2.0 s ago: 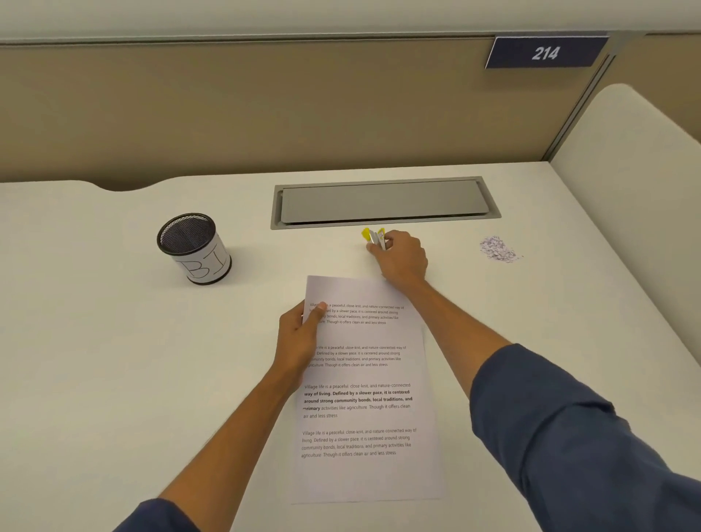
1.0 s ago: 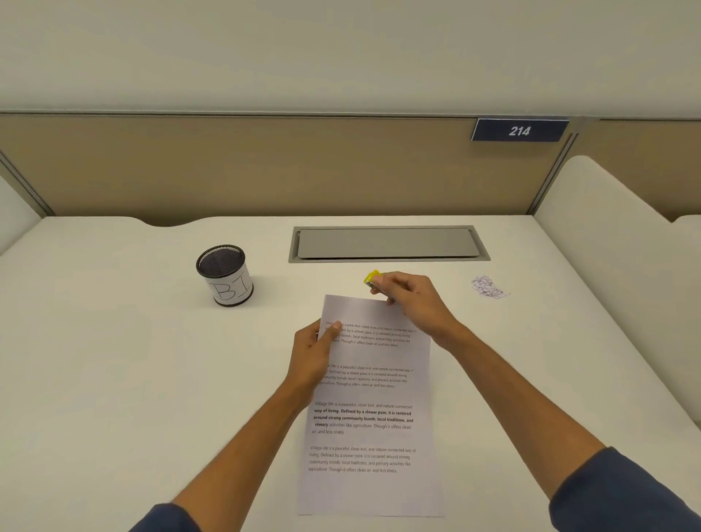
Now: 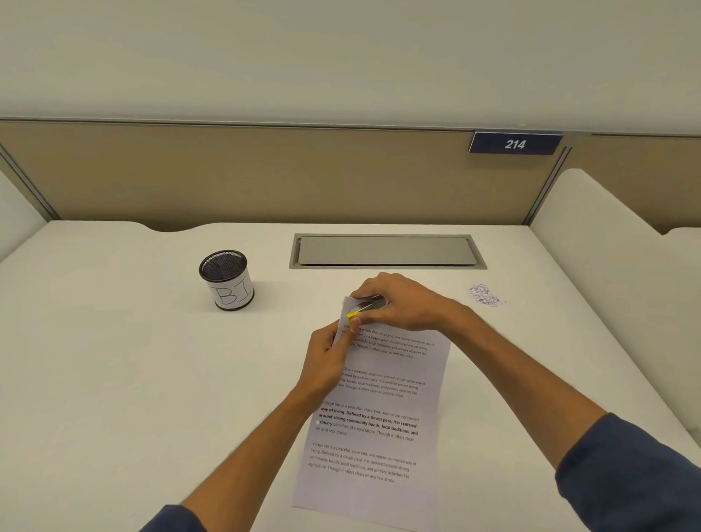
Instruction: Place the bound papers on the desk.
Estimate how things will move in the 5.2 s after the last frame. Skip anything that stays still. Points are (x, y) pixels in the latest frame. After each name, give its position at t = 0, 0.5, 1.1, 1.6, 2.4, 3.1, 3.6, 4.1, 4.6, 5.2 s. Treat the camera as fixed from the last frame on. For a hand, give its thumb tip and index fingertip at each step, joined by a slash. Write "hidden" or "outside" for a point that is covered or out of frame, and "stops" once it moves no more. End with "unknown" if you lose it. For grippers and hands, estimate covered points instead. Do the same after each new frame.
printed white paper sheets: (379, 404) (380, 403) (383, 405) (380, 405) (371, 393) (375, 420) (364, 384) (326, 409) (325, 386) (268, 378)
silver and yellow stapler: (369, 306) (368, 303) (370, 294) (381, 289) (373, 293) stops
left hand: (356, 319)/(369, 330) (357, 321)/(370, 328) (354, 326)/(364, 335) (346, 332)/(355, 339) (337, 326)/(345, 333) (378, 344)/(377, 312) (315, 310)/(317, 280) (284, 292)/(288, 293) (274, 287)/(250, 265) (256, 343)/(268, 303)
right hand: (351, 317)/(349, 298) (350, 312)/(346, 306) (357, 301)/(355, 295) (364, 274)/(387, 283) (365, 261)/(384, 273) (363, 317)/(363, 311) (405, 326)/(380, 325) (410, 322)/(380, 320) (373, 326)/(355, 319) (269, 306)/(270, 283)

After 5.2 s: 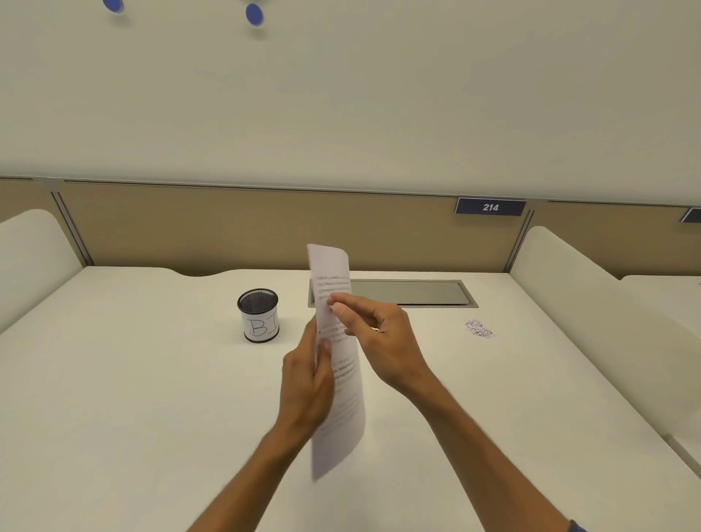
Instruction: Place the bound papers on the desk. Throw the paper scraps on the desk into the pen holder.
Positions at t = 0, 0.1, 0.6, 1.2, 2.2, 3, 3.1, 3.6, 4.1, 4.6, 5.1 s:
printed white paper sheets: (338, 362) (336, 357) (292, 381) (210, 429) (173, 406) stops
left hand: (327, 338)/(333, 310) (312, 333)/(322, 312) (242, 366)/(249, 349) (173, 408)/(161, 392) (194, 396)/(173, 371) (338, 399)/(329, 379) (355, 398)/(343, 378) (382, 383)/(366, 360) stops
right hand: (341, 307)/(336, 294) (357, 308)/(358, 291) (345, 363)/(342, 363) (262, 412)/(268, 389) (228, 399)/(237, 371) (384, 378)/(378, 372) (405, 372)/(400, 366) (477, 345)/(474, 334) (477, 334)/(473, 314) (478, 327)/(478, 327) (480, 324)/(477, 325)

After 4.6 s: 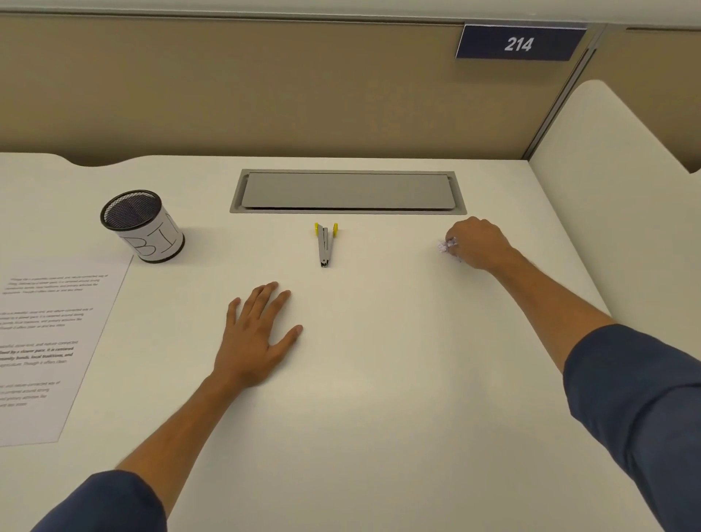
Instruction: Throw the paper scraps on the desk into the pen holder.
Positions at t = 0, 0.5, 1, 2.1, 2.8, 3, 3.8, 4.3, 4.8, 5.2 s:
clump of paper scraps: (450, 243) (452, 245) (457, 224) (188, 184) (133, 212) (132, 221) hidden hidden hidden hidden
left hand: (295, 326)/(286, 293) (294, 326)/(285, 293) (262, 331)/(253, 296) (227, 332)/(216, 293) stops
right hand: (454, 245)/(455, 244) (458, 242)/(455, 241) (454, 220)/(456, 218) (185, 183)/(181, 182) (134, 194)/(133, 204) (132, 197)/(133, 205) (120, 199)/(109, 202) (123, 196)/(126, 188) (195, 226)/(190, 225) (196, 233)/(198, 240)

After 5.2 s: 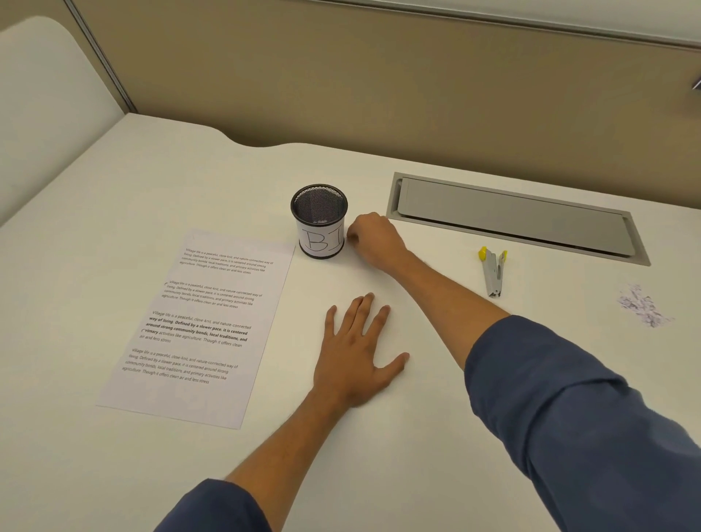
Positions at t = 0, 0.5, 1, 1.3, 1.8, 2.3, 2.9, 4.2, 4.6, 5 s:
left hand: (403, 348)/(384, 302) (404, 348)/(384, 302) (404, 349)/(385, 303) (403, 349)/(384, 302) (404, 349)/(385, 303) (403, 351)/(385, 307) (447, 361)/(424, 310) stops
right hand: (362, 236)/(358, 242) (363, 244)/(354, 235) (353, 189)/(348, 197) (338, 203)/(329, 205) (336, 197)/(326, 195) (467, 237)/(461, 238) (633, 302)/(650, 289) (649, 304)/(639, 303) (679, 325)/(663, 305) (668, 331)/(670, 320)

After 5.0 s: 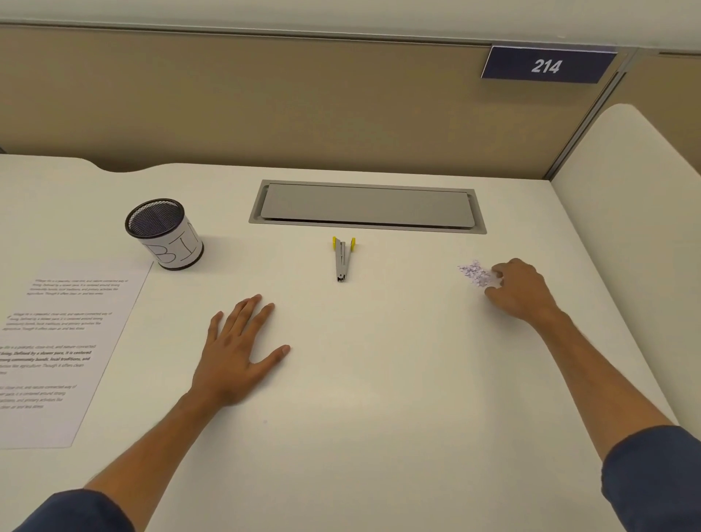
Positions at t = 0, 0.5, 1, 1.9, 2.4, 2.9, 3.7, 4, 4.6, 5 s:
small clump of paper scraps: (479, 274) (472, 268) (462, 268) (448, 221) (338, 191) (177, 182) (141, 216) hidden hidden hidden
left hand: (281, 345)/(270, 304) (282, 345)/(270, 304) (281, 345)/(270, 304) (280, 345)/(270, 303) (238, 337)/(239, 300) (234, 337)/(234, 298) stops
right hand: (493, 288)/(497, 278) (468, 277)/(469, 262) (470, 267)/(475, 275) (450, 219)/(447, 219) (339, 187)/(333, 186) (179, 177)/(177, 179) (153, 210)/(146, 209) (145, 213)/(152, 217) (156, 212)/(144, 207) (142, 203)/(142, 198)

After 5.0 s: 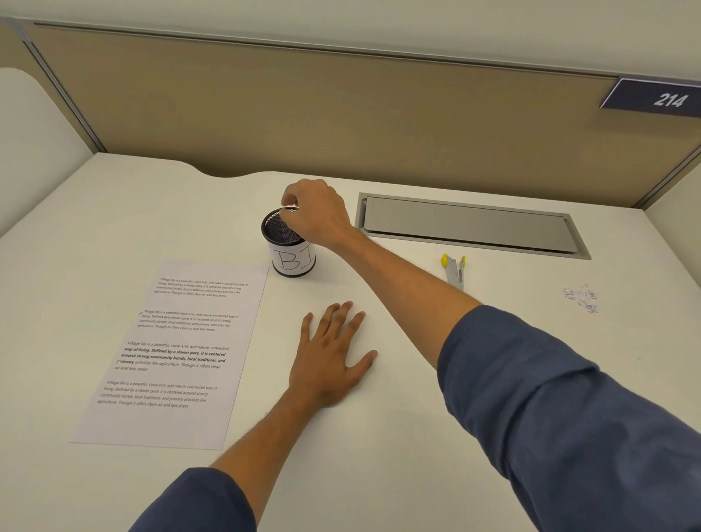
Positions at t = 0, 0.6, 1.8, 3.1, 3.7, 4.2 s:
left hand: (370, 347)/(359, 308) (372, 350)/(361, 311) (415, 350)/(396, 312) stops
right hand: (291, 212)/(287, 207) (460, 271)/(457, 266) (574, 309)/(618, 299) (506, 312)/(508, 283) (529, 372)/(519, 326) (579, 322)/(584, 293)

